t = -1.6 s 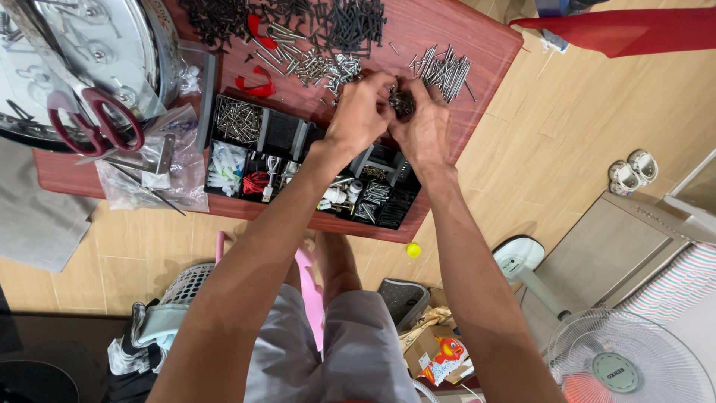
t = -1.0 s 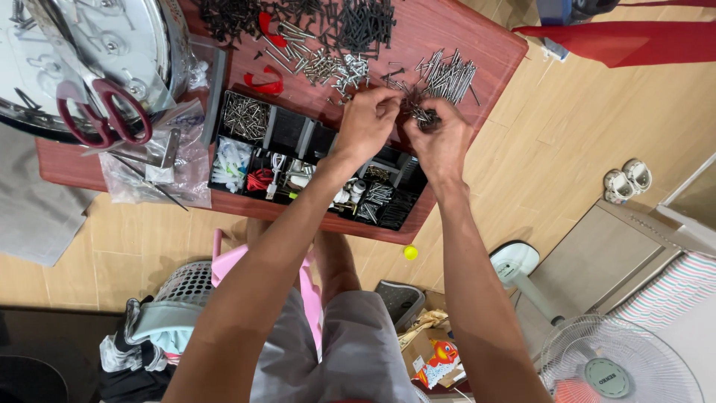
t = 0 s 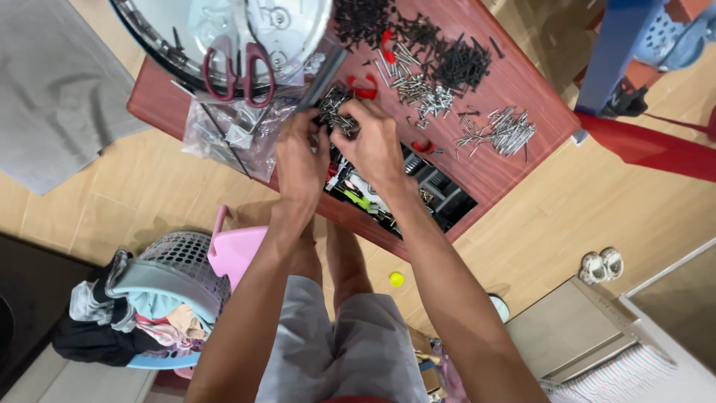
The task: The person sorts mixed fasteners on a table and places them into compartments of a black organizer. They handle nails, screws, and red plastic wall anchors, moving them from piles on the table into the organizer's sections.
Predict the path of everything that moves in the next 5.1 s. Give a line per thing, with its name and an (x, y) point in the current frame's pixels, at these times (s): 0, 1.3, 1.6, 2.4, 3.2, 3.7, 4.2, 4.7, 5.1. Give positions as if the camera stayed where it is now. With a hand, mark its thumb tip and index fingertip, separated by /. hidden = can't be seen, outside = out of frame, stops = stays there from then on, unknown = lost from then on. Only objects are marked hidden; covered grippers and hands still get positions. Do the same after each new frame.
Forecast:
bunch of short nails: (342, 120) (335, 104) (335, 104) hidden hidden hidden hidden hidden hidden
large bunch of long silver nails: (510, 131) (510, 131) (510, 131) (510, 131) (510, 131) (526, 159) (518, 162) (523, 161) (522, 170)
left hand: (321, 130)/(315, 111) (330, 120)/(332, 107) (334, 124)/(334, 113) (376, 158)/(376, 144) (426, 172)/(429, 164) (471, 176)/(477, 167) (490, 164)/(494, 151) (496, 157)/(504, 144) (488, 174)/(494, 164)
right hand: (336, 127)/(340, 107) (357, 110)/(359, 102) (367, 144)/(372, 138) (422, 180)/(424, 175) (528, 167)/(530, 168) (511, 142)/(542, 168) (518, 150)/(538, 161) (510, 166)/(535, 168) (508, 173)/(522, 174)

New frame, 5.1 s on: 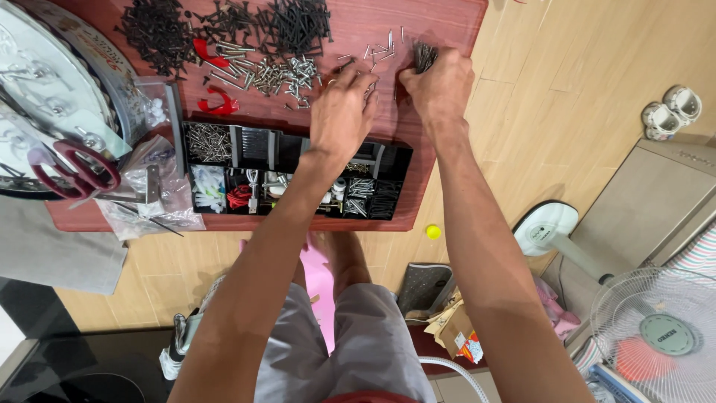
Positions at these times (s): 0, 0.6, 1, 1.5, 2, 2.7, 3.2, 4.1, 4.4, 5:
large bunch of long silver nails: (424, 55) (420, 64) (421, 62) (422, 66) (324, 136) (260, 140) (254, 147) (263, 146) (265, 140) (267, 147)
left hand: (373, 94)/(373, 77) (327, 121)/(324, 106) (351, 201)/(350, 193) (306, 176)/(295, 166) (261, 173)/(256, 164) (250, 183)/(237, 159) (253, 174)/(248, 167) (255, 162)/(249, 165) (260, 150)/(254, 154) (259, 177)/(252, 176)
right hand: (409, 70)/(429, 57) (411, 77)/(432, 63) (409, 75)/(426, 69) (412, 77)/(427, 84) (306, 149)/(319, 154) (243, 153)/(264, 148) (254, 150)/(259, 147) (264, 171)/(274, 166) (266, 174)/(276, 167) (276, 185)/(287, 182)

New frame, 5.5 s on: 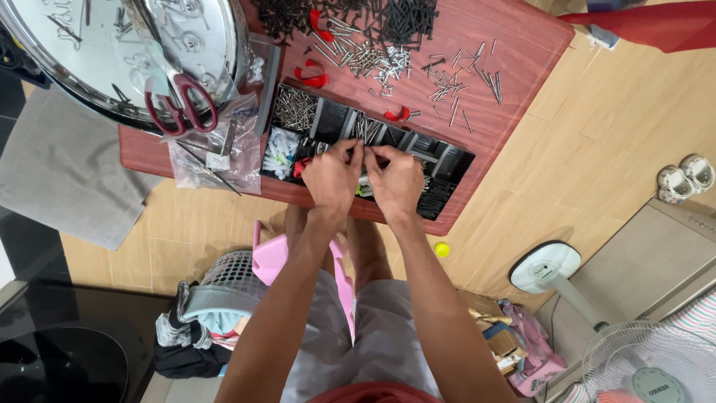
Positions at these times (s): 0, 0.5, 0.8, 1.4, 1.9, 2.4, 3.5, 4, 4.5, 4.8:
small bunch of long silver nails: (491, 84) (491, 84) (491, 84) (495, 104) (434, 133) (365, 133) hidden hidden hidden hidden
single long silver nail: (467, 121) (467, 121) (467, 121) (467, 121) (467, 121) (467, 121) (467, 121) (469, 104) (465, 131) (393, 153)
left hand: (359, 141)/(354, 142) (377, 136)/(368, 134) (413, 107)/(410, 102) (410, 133)/(409, 126) (357, 154)/(353, 147) (352, 146)/(346, 146) (365, 137)/(351, 138) (366, 139)/(353, 138) (355, 190)/(346, 189) (359, 223)/(349, 218)
right hand: (365, 148)/(372, 148) (489, 88)/(492, 83) (511, 53)/(515, 48) (489, 111)/(500, 114) (438, 130)/(438, 124) (368, 132)/(372, 129) (388, 139)/(391, 141) (471, 117)/(477, 109) (471, 126)/(480, 115) (397, 153)/(400, 144)

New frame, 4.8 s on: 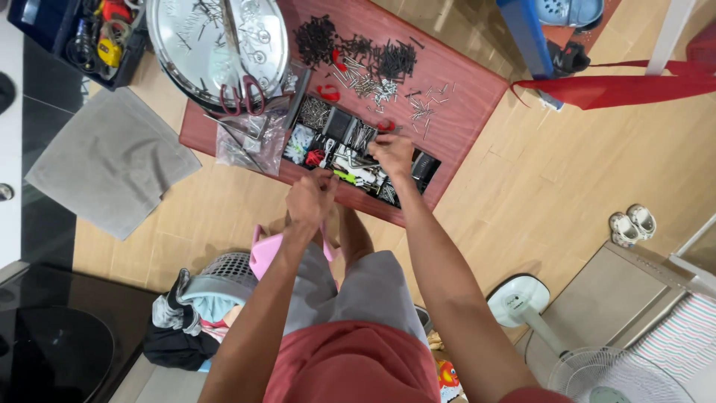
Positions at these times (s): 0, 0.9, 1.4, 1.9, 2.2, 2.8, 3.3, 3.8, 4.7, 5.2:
single long silver nail: (425, 129) (425, 129) (425, 129) (425, 129) (425, 129) (417, 113) (387, 118) (345, 122) hidden hidden
left hand: (336, 176)/(328, 175) (315, 189)/(310, 188) (313, 187)/(308, 185) (312, 179)/(307, 178) (298, 137)/(285, 123) (335, 111)/(334, 99) (337, 106)/(333, 97) (327, 109)/(323, 94) (262, 110)/(257, 89) (269, 113)/(255, 84)
right hand: (373, 142)/(376, 138) (357, 149)/(374, 152) (360, 140)/(368, 140) (356, 122)/(362, 130) (361, 121)/(367, 132) (416, 115)/(423, 118) (386, 118)/(386, 118) (346, 117)/(347, 119) (356, 126)/(357, 130) (365, 123)/(365, 125)

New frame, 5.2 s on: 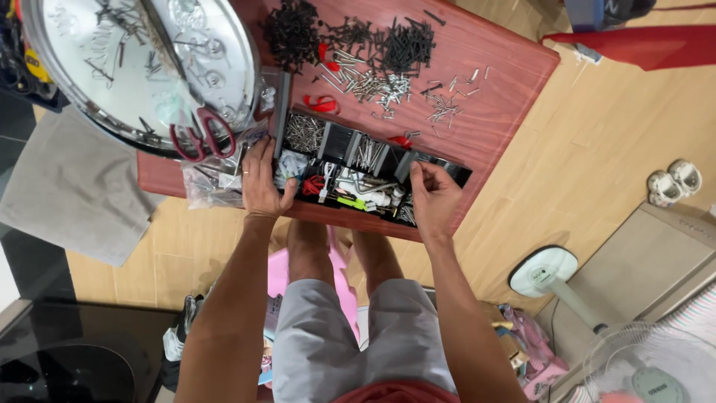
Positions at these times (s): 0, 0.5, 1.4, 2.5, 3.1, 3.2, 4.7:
right hand: (415, 166)/(414, 166) (453, 131)/(457, 129) (453, 126)/(455, 126) (440, 135)/(447, 131) (462, 154)/(468, 153) (461, 152)/(467, 151) (467, 130)/(475, 128)

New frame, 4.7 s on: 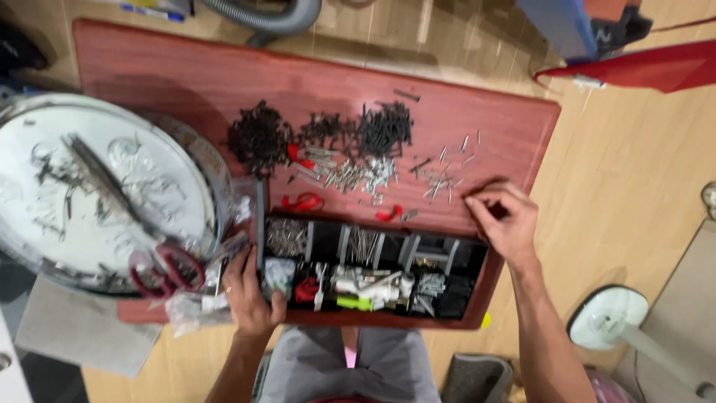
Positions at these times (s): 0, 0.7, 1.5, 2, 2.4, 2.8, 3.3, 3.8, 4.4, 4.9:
left hand: (280, 285)/(255, 247) (288, 278)/(261, 242) (281, 280)/(253, 248) (284, 289)/(256, 258) (295, 297)/(266, 262) (291, 292)/(263, 264) (297, 303)/(282, 294) (312, 312)/(306, 312) (323, 345)/(321, 334) (295, 294)/(290, 289)
right hand: (470, 200)/(478, 197) (465, 197)/(480, 192) (471, 190)/(481, 190) (476, 194)/(485, 194) (477, 199)/(484, 198) (478, 201)/(484, 199) (458, 246)/(464, 240) (434, 223)/(466, 184) (438, 204)/(451, 180) (423, 211)/(435, 194)

